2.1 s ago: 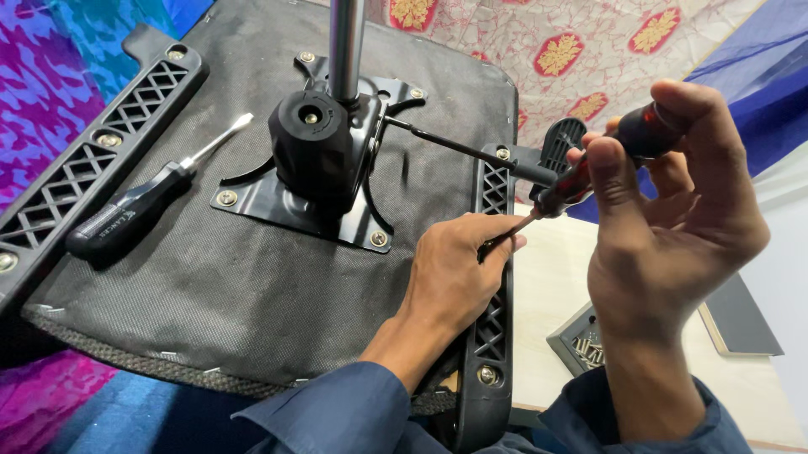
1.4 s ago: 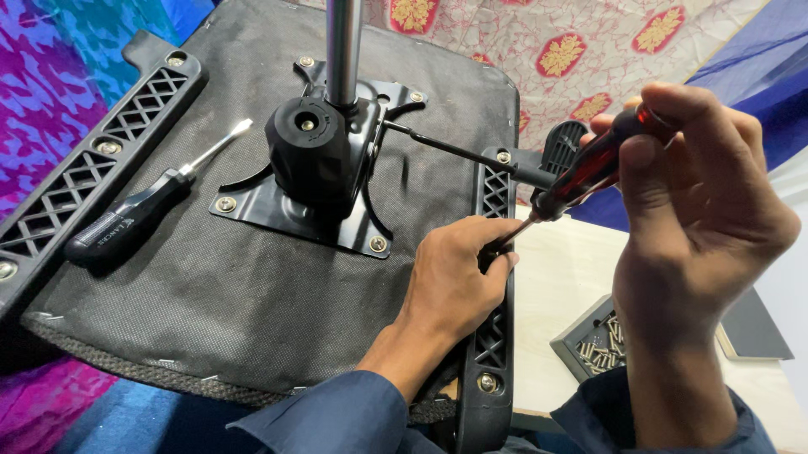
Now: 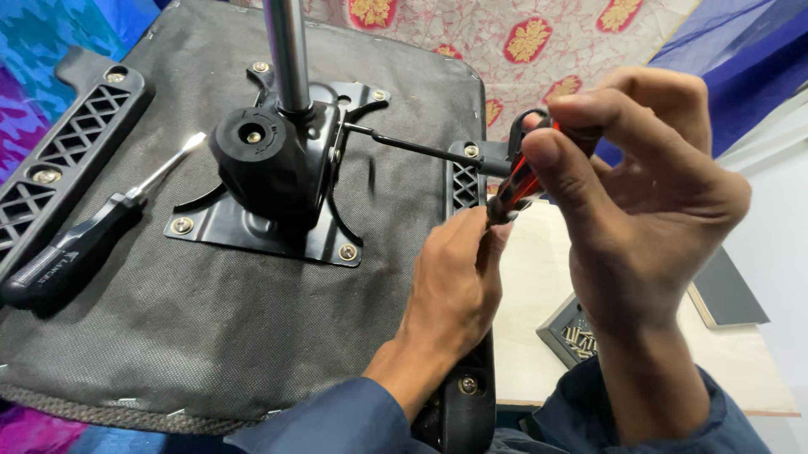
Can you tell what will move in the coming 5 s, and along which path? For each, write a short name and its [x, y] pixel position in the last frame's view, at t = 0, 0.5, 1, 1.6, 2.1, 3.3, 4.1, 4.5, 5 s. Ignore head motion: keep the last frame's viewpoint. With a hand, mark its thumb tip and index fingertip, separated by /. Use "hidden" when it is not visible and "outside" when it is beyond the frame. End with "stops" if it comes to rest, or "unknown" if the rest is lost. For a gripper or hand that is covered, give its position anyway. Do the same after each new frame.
red and black screwdriver: [524, 180] [522, 179] [568, 170] [572, 177] [564, 180] [556, 174] [561, 159] [549, 152] [563, 143]
left hand: [508, 225]/[502, 219] [489, 242]/[486, 227] [502, 277]/[457, 189] [500, 275]/[454, 187] [493, 277]/[449, 189] [605, 206]/[565, 174] [624, 209]/[604, 201] [621, 157]/[584, 171] [628, 198]/[604, 184]
right hand: [541, 134]/[557, 109] [547, 149]/[565, 109] [627, 141]/[643, 94] [625, 141]/[645, 115] [607, 154]/[636, 108] [583, 136]/[611, 102] [588, 131]/[602, 106] [574, 130]/[593, 82] [603, 116]/[592, 92]

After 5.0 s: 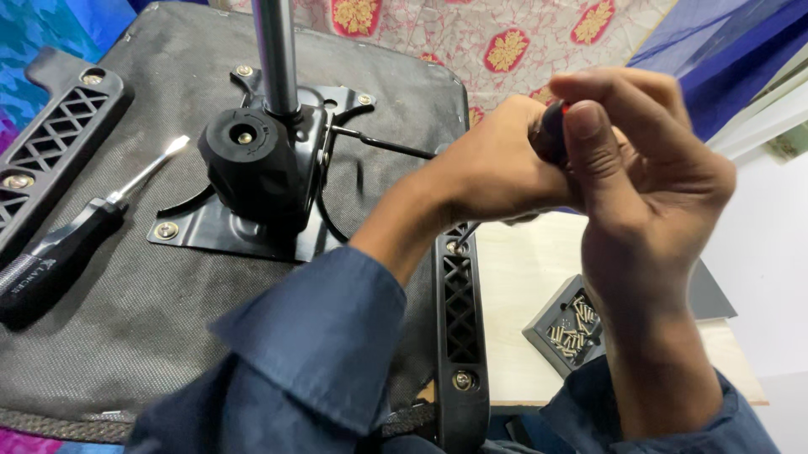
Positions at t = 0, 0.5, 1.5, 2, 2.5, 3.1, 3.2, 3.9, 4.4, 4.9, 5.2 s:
red and black screwdriver: [548, 141] [533, 142] [544, 143] [532, 137] [556, 139] [563, 145] [555, 142] [549, 142] [549, 140] [555, 139] [556, 139]
left hand: [610, 191]/[587, 179] [586, 115]/[556, 148] [599, 172]/[554, 180] [584, 121]/[552, 151] [592, 188]/[566, 192] [613, 161]/[569, 168] [599, 188]/[556, 189] [598, 143]/[560, 168] [589, 158]/[553, 181] [595, 194]/[561, 198] [595, 146]/[563, 170]
right hand: [585, 114]/[573, 92] [568, 104]/[549, 99] [584, 101]/[561, 82] [569, 100]/[549, 84] [612, 108]/[593, 81] [617, 102]/[597, 81] [607, 110]/[589, 88] [604, 104]/[581, 81] [605, 96]/[580, 74] [614, 109]/[591, 89] [615, 104]/[588, 77]

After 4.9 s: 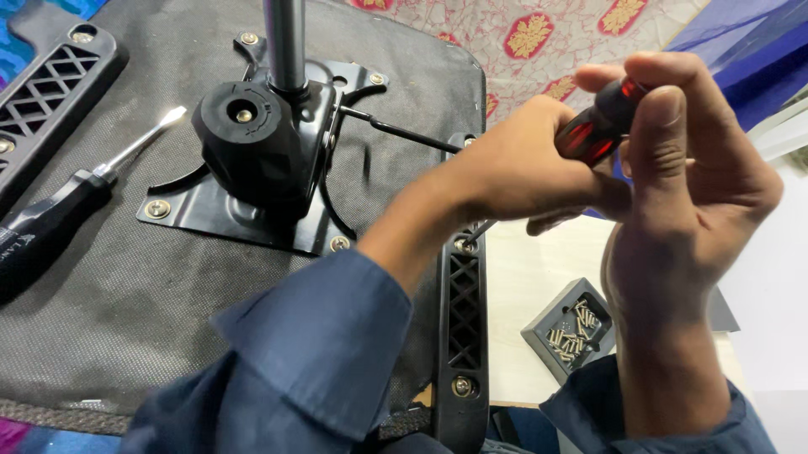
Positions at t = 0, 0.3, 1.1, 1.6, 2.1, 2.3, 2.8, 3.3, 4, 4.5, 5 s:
red and black screwdriver: [582, 139] [584, 139] [575, 133] [567, 135] [573, 137] [575, 139] [574, 131] [581, 130] [597, 144] [578, 139] [567, 142]
left hand: [619, 200]/[580, 201] [624, 149]/[585, 171] [627, 142]/[582, 169] [607, 196]/[573, 201] [619, 139]/[583, 163] [612, 182]/[573, 199] [612, 126]/[582, 147] [626, 149]/[580, 166] [571, 184]/[590, 150] [540, 190]/[569, 149] [542, 197]/[557, 166]
right hand: [657, 111]/[631, 87] [661, 105]/[631, 72] [645, 99]/[616, 66] [632, 110]/[609, 78] [648, 107]/[623, 71] [652, 101]/[626, 70] [638, 101]/[615, 66] [654, 102]/[627, 63] [692, 101]/[671, 76] [661, 99]/[646, 71] [644, 101]/[635, 67]

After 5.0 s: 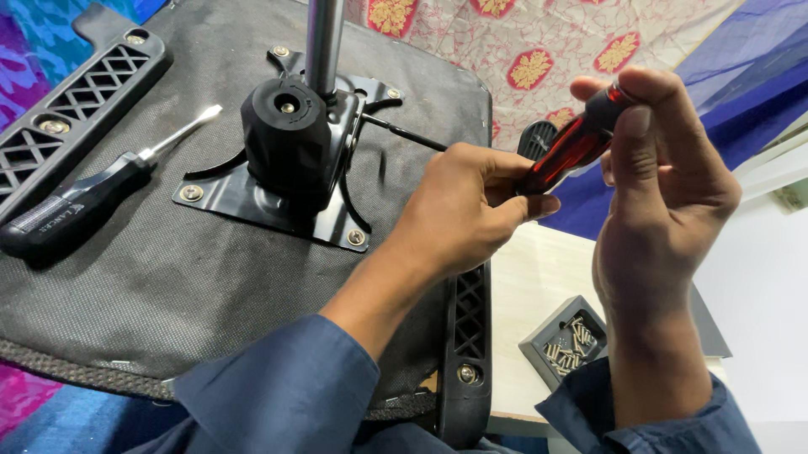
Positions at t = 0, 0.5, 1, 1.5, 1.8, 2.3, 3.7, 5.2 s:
red and black screwdriver: [566, 154] [564, 170] [549, 172] [543, 169] [537, 161] [550, 163] [563, 166] [566, 164]
left hand: [543, 204]/[556, 178] [512, 228]/[516, 211] [490, 261]/[476, 232] [496, 282]/[476, 210] [500, 280]/[479, 207] [501, 279]/[479, 204] [503, 283]/[483, 205] [508, 288]/[489, 218]
right hand: [633, 117]/[625, 89] [582, 144]/[643, 101] [556, 145]/[619, 87] [549, 139]/[599, 97] [551, 140]/[592, 73] [572, 131]/[614, 77] [612, 130]/[635, 99] [629, 136]/[649, 109]

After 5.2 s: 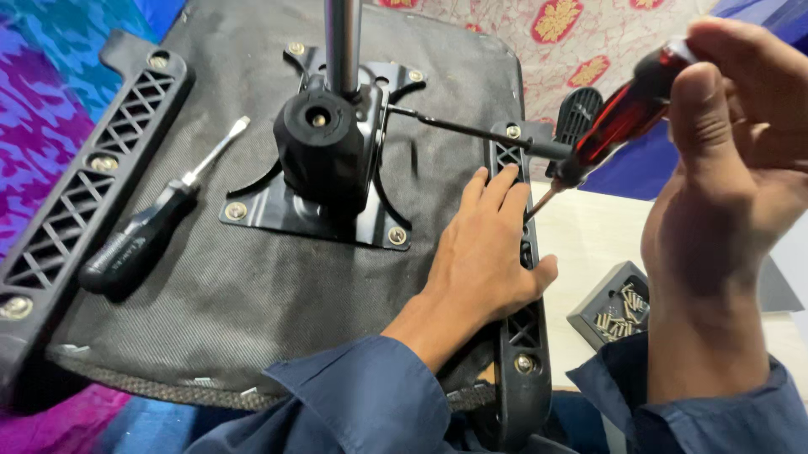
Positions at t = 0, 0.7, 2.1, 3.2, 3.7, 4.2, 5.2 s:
red and black screwdriver: [606, 130] [601, 137] [618, 133] [612, 134] [623, 133] [624, 134] [611, 131]
right hand: [680, 92]/[703, 56] [717, 97]/[684, 70] [734, 85]/[698, 63] [721, 89]/[693, 63] [743, 85]/[705, 62] [728, 101]/[702, 67] [700, 115]/[699, 59]

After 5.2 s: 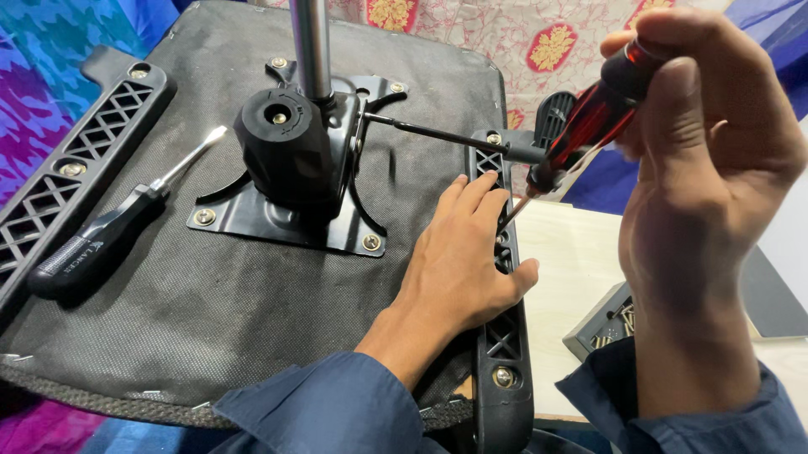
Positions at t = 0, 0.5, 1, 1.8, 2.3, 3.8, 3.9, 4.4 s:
red and black screwdriver: [581, 134] [588, 138] [580, 129] [596, 139] [597, 132] [641, 142] [642, 141] [614, 141]
right hand: [666, 113]/[663, 59] [650, 112]/[673, 57] [548, 160]/[596, 122] [563, 161]/[592, 146] [563, 155]/[601, 130] [619, 164]/[699, 104] [625, 165]/[700, 106] [650, 144]/[701, 90]

